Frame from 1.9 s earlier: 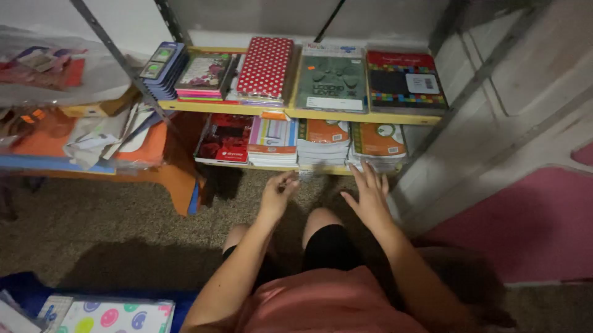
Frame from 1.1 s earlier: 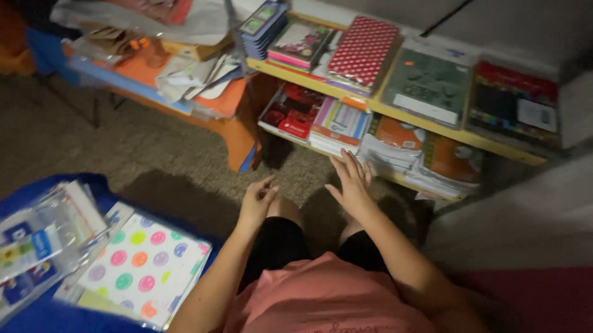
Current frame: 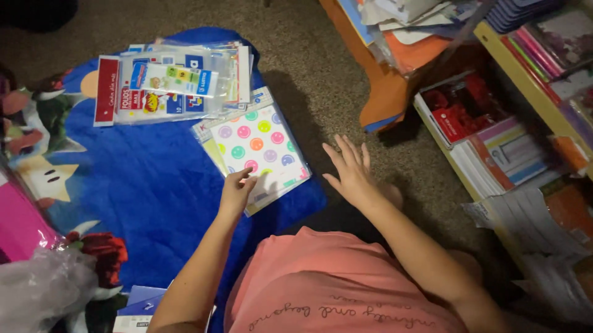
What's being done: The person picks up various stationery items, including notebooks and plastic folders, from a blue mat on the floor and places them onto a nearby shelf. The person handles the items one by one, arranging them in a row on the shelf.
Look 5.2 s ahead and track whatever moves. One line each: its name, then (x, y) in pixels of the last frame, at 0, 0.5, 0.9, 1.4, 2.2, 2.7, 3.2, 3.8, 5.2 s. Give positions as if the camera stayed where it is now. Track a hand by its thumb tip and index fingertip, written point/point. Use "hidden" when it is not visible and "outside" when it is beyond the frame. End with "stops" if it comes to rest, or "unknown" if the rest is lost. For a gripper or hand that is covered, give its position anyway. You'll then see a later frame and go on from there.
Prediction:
smiley-face paper pack in plastic: (256, 146) (256, 146) (252, 143) (252, 143) (291, 147) (348, 129) (416, 137) (510, 196) outside
left hand: (257, 177)/(253, 168) (254, 186)/(240, 162) (258, 183)/(245, 160) (258, 179)/(244, 158) (268, 168)/(248, 156) (318, 161)/(307, 147) (382, 170)/(373, 152) (455, 209)/(454, 187) (590, 183)/outside
right hand: (325, 174)/(325, 144) (299, 165)/(303, 139) (298, 162)/(302, 146) (297, 161)/(298, 153) (337, 170)/(337, 161) (388, 173)/(390, 163) (446, 196)/(452, 188) (516, 272)/(527, 267) outside

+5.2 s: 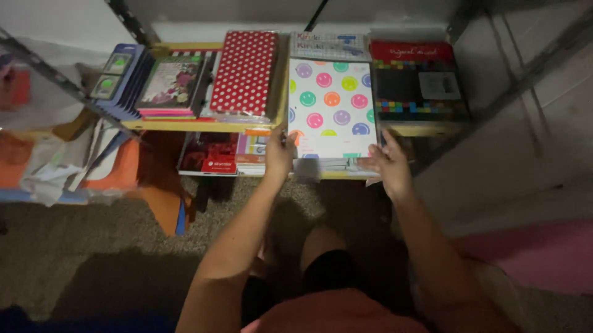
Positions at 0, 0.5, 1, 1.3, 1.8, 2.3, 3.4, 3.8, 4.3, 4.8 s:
smiley-face paper pack in plastic: (331, 99) (330, 84) (326, 85) stops
left hand: (295, 131)/(288, 121) (298, 104)/(298, 84) (334, 120)/(321, 101) (332, 127)/(321, 101) (329, 132)/(317, 106) (304, 184)/(291, 157) (225, 269)/(204, 244) (154, 323)/(122, 306) outside outside
right hand: (371, 144)/(385, 130) (362, 120)/(374, 103) (367, 127)/(370, 114) (380, 119)/(390, 101) (381, 121)/(391, 103) (339, 172)/(348, 147) (240, 244)/(238, 221) (164, 286)/(153, 265) outside outside

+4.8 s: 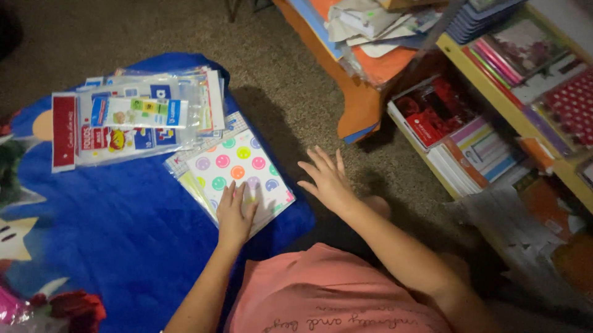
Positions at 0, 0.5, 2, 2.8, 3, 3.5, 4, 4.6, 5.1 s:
smiley-face paper pack in plastic: (236, 172) (236, 172) (264, 183) (260, 173) (255, 175) (283, 161) (367, 151) (484, 195) (538, 224)
left hand: (257, 204)/(244, 183) (242, 202)/(222, 186) (234, 204)/(210, 195) (235, 198)/(225, 194) (233, 198)/(222, 195) (257, 182)/(247, 177) (330, 160)/(325, 151) (435, 186)/(433, 173) (482, 199)/(482, 186)
right hand: (297, 181)/(299, 163) (280, 185)/(277, 164) (304, 189)/(305, 183) (302, 182)/(301, 172) (296, 182)/(294, 170) (324, 176)/(325, 163) (405, 186)/(413, 173) (507, 254)/(522, 244) (548, 288)/(570, 282)

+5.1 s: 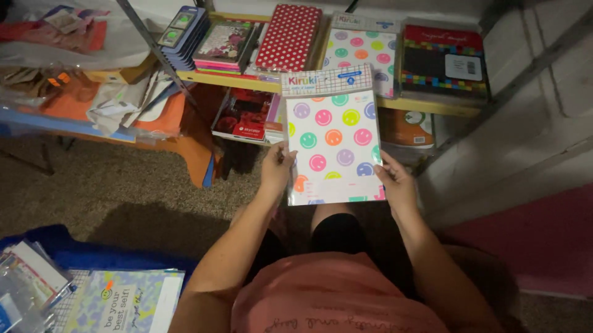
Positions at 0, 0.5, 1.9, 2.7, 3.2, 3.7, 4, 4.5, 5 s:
smiley-face paper pack in plastic: (333, 136) (351, 116) (358, 64) (356, 63) (356, 57) stops
left hand: (295, 150)/(289, 142) (312, 134)/(308, 124) (323, 72)/(329, 58) (328, 72)/(334, 61) (339, 90)/(342, 72) (333, 124)/(331, 102) (324, 143)/(321, 122) (305, 150)/(301, 127) (245, 165)/(234, 145)
right hand: (375, 167)/(382, 152) (390, 148)/(398, 134) (382, 66)/(382, 60) (376, 75)/(377, 67) (366, 97)/(372, 76) (356, 124)/(369, 99) (346, 144)/(360, 118) (332, 148)/(342, 121) (280, 153)/(283, 126)

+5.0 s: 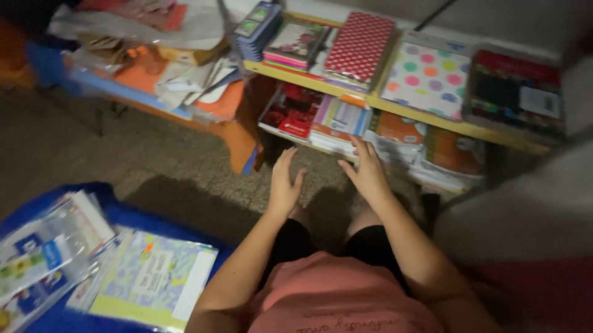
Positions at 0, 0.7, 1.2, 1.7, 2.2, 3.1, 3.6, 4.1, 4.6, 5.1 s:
"be your best self" paper pack in plastic: (148, 276) (148, 276) (148, 276) (148, 276) (142, 285) (144, 283) (160, 283) (163, 274) (203, 217) (270, 175)
left hand: (304, 169)/(297, 147) (155, 268)/(131, 258) (114, 324)/(87, 323) (154, 317)/(129, 315) (157, 314)/(131, 312) (163, 316)/(136, 314) (159, 321)/(126, 328) (155, 314)/(146, 317) (182, 251)/(175, 252) (242, 194)/(239, 190)
right hand: (340, 163)/(350, 137) (217, 211)/(204, 188) (184, 242)/(169, 224) (198, 256)/(180, 244) (197, 262)/(192, 249) (198, 265)/(198, 252) (205, 258)/(207, 249) (212, 250)/(213, 242) (253, 220)/(253, 209) (315, 206)/(318, 193)

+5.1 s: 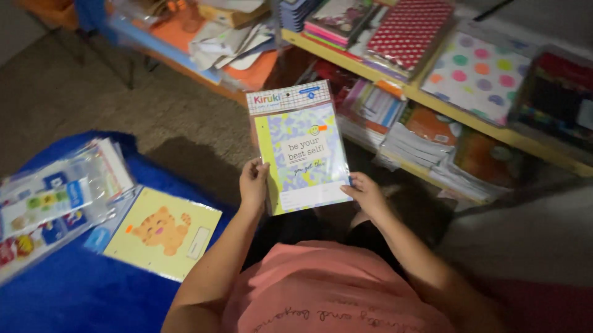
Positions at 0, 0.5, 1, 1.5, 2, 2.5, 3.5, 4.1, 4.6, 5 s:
"be your best self" paper pack in plastic: (299, 149) (373, 137) (401, 135) (431, 130) (466, 104) (491, 68) (489, 57) (495, 54) (496, 59) (496, 59)
left hand: (269, 163)/(266, 159) (340, 142)/(337, 137) (358, 142)/(356, 134) (373, 144)/(373, 133) (401, 131)/(401, 118) (425, 92)/(426, 81) (437, 81)/(441, 60) (460, 90)/(451, 72) (456, 93)/(453, 70) (451, 105)/(447, 81)
right hand: (340, 188)/(345, 175) (401, 192)/(407, 182) (425, 195)/(430, 188) (447, 193)/(452, 187) (484, 164)/(486, 160) (492, 130)/(514, 117) (485, 113)/(496, 106) (489, 108)/(498, 103) (491, 112)/(501, 105) (480, 127)/(501, 112)

